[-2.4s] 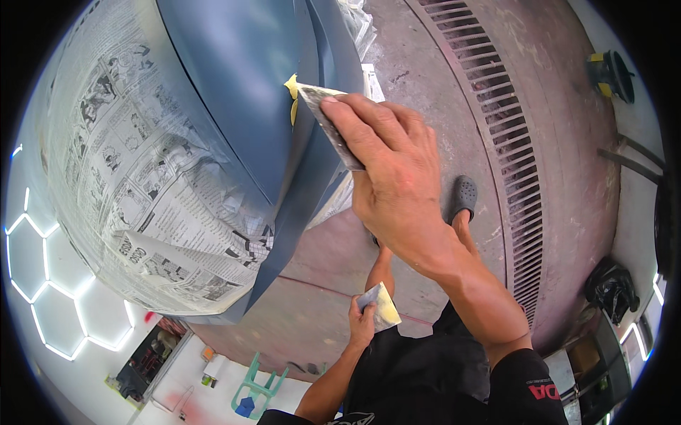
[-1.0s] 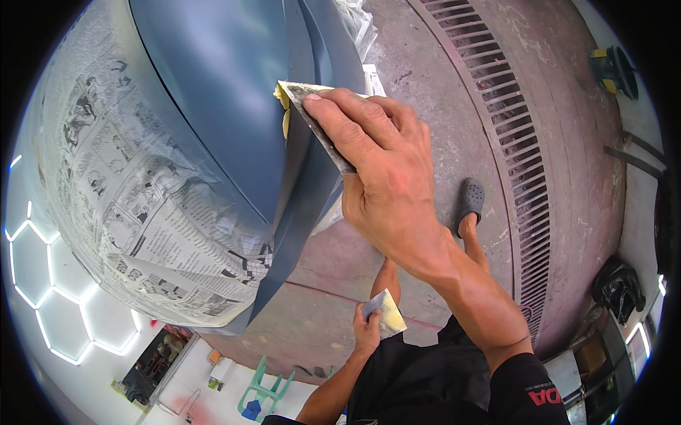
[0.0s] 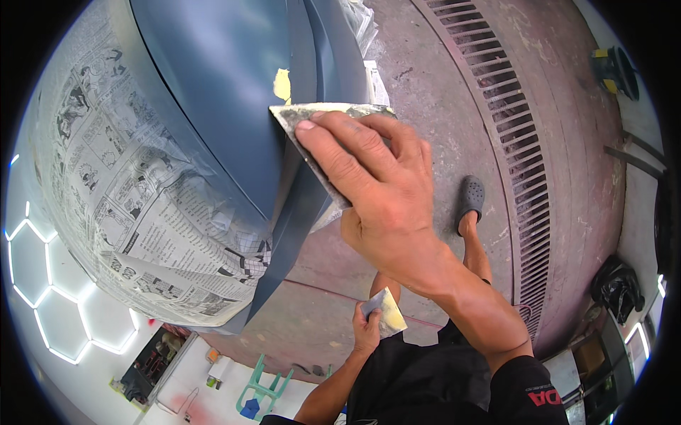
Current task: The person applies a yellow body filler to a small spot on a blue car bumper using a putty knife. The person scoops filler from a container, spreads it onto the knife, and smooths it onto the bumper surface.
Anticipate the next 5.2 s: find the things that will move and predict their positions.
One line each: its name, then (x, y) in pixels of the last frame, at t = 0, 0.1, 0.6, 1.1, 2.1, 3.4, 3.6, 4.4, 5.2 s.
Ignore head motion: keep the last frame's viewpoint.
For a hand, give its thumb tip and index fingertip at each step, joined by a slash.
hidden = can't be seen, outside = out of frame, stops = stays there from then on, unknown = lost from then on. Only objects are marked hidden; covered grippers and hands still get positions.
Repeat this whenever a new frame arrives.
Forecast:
wide metal putty spreader: (332, 143) (337, 120) (329, 102) (339, 149) (327, 113) (328, 112) (326, 103) (336, 128) (337, 140)
right hand: (344, 168)/(303, 128) (360, 152)/(309, 106) (359, 134)/(311, 83) (336, 182)/(299, 145) (342, 147)/(301, 94) (352, 142)/(302, 89) (345, 142)/(304, 89) (343, 157)/(310, 110) (324, 169)/(294, 131)

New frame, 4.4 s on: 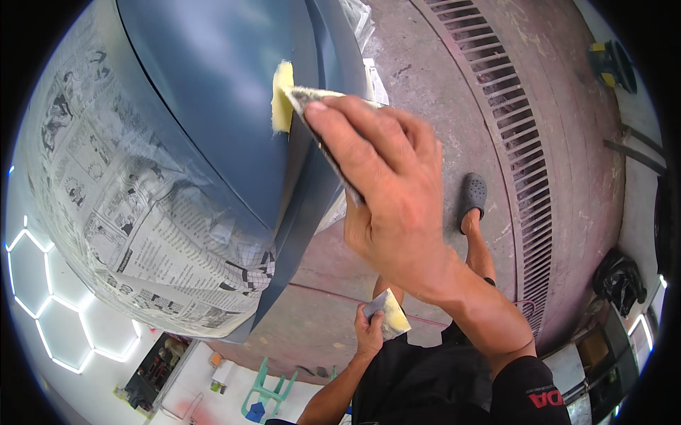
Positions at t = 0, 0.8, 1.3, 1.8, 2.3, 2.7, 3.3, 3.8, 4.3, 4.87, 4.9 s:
wide metal putty spreader: (343, 134) (343, 146) (344, 175) (338, 101) (344, 169) (340, 101) (344, 156) (352, 137) (345, 134) (360, 207) (369, 224)
left hand: (379, 310)/(375, 308) (380, 311)/(376, 306) (379, 310)/(375, 305) (381, 311)/(377, 307) (382, 312)/(377, 306) (381, 311)/(377, 307) (381, 312)/(377, 307) (381, 312)/(377, 308) (381, 312)/(377, 309) (372, 308)/(372, 301) (369, 303)/(372, 294)
right hand: (350, 165)/(315, 114) (329, 178)/(298, 137) (331, 212)/(303, 177) (348, 132)/(309, 81) (341, 205)/(307, 170) (350, 131)/(314, 83) (324, 197)/(294, 164) (349, 169)/(318, 130) (334, 167)/(305, 131) (358, 258)/(334, 236) (369, 276)/(344, 257)

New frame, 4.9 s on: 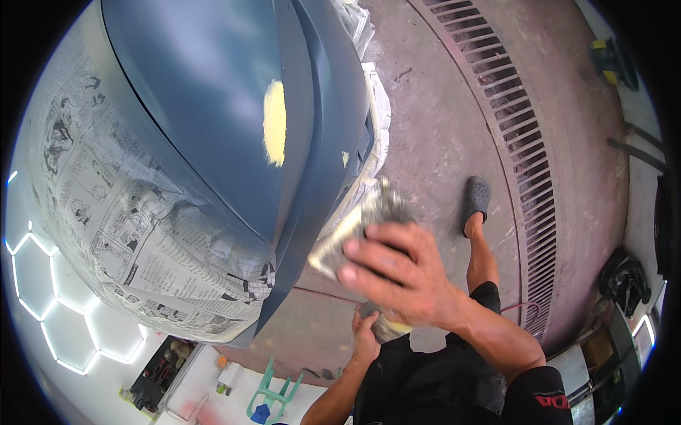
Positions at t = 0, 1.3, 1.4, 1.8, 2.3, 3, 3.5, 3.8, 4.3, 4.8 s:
wide metal putty spreader: (366, 236) (332, 116) (332, 119) (335, 157) (347, 163) (340, 172) (355, 165) (343, 111) (340, 176) (395, 262)
left hand: (371, 308)/(374, 299) (380, 319)/(379, 315) (381, 319)/(379, 315) (381, 319)/(379, 315) (381, 319)/(379, 315) (382, 320)/(380, 316) (383, 320)/(381, 315) (382, 320)/(381, 316) (382, 320)/(380, 316) (373, 308)/(377, 297)
right hand: (366, 286)/(341, 269) (322, 148)/(297, 108) (324, 150)/(297, 112) (317, 195)/(291, 170) (336, 192)/(311, 164) (326, 208)/(297, 189) (339, 197)/(310, 173) (340, 139)/(306, 104) (320, 213)/(295, 196) (404, 302)/(381, 296)

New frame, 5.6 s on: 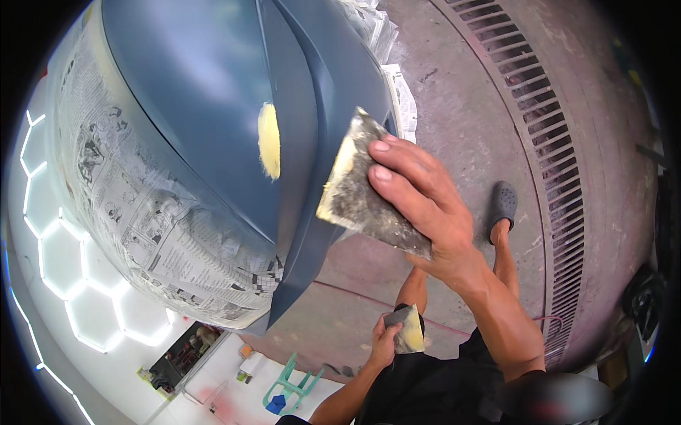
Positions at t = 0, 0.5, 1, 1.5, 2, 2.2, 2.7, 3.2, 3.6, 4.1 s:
wide metal putty spreader: (370, 191) (326, 199) (325, 197) (324, 196) (326, 210) (375, 245) (430, 303) (309, 197) (306, 190) hidden
metal spreader loaded with yellow filler: (405, 330) (404, 328) (406, 326) (406, 328) (404, 328) (402, 328) (362, 318) (406, 334) stops
left hand: (399, 325)/(398, 318) (397, 321)/(397, 316) (399, 321)/(399, 316) (399, 323)/(398, 318) (398, 324)/(397, 318) (392, 323)/(393, 316) (350, 315)/(354, 298) (398, 329)/(397, 323) stops
right hand: (376, 216)/(366, 173) (329, 219)/(310, 170) unknown

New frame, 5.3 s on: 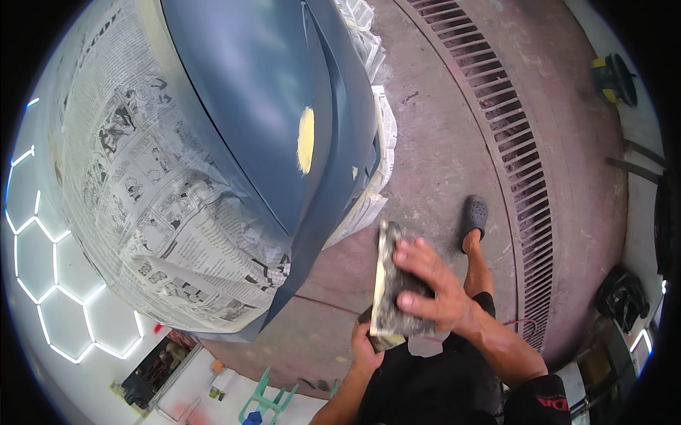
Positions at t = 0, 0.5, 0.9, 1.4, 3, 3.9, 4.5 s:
wide metal putty spreader: (403, 285) (435, 259) (369, 296) (389, 313) (390, 317) (391, 314) hidden
metal spreader loaded with yellow filler: (382, 331) (376, 343) (373, 350) (388, 355) (387, 358) (387, 355) hidden
left hand: (372, 318)/(377, 309) (367, 338)/(371, 320) (363, 348)/(363, 325) (381, 352)/(384, 335) stops
right hand: (401, 320)/(389, 300) (434, 286)/(426, 271) (423, 238)/(391, 222) unknown

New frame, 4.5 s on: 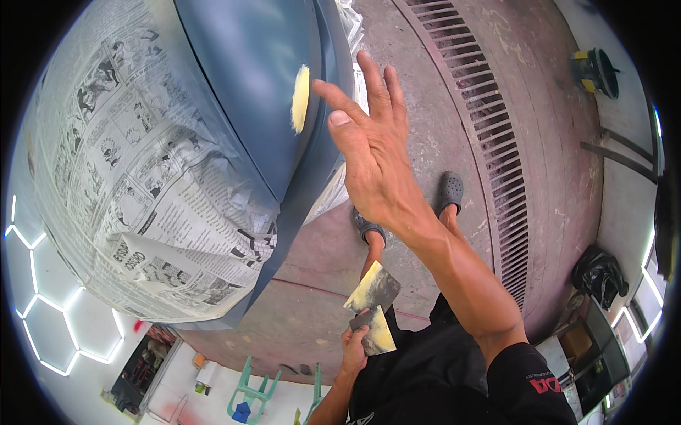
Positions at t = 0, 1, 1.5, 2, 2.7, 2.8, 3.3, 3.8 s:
wide metal putty spreader: hidden (373, 290) (400, 238) (503, 204) (579, 215) (603, 205) (591, 313) outside
metal spreader loaded with yellow filler: hidden (373, 332) (407, 292) (512, 253) (553, 262) (550, 245) (557, 310) outside
right hand: (337, 123)/(321, 88) (347, 134)/(336, 99) (436, 338)/(449, 257) (522, 282)/(509, 261) (595, 207)/(583, 200) (615, 203)/(605, 190) (599, 307)/(590, 287) outside

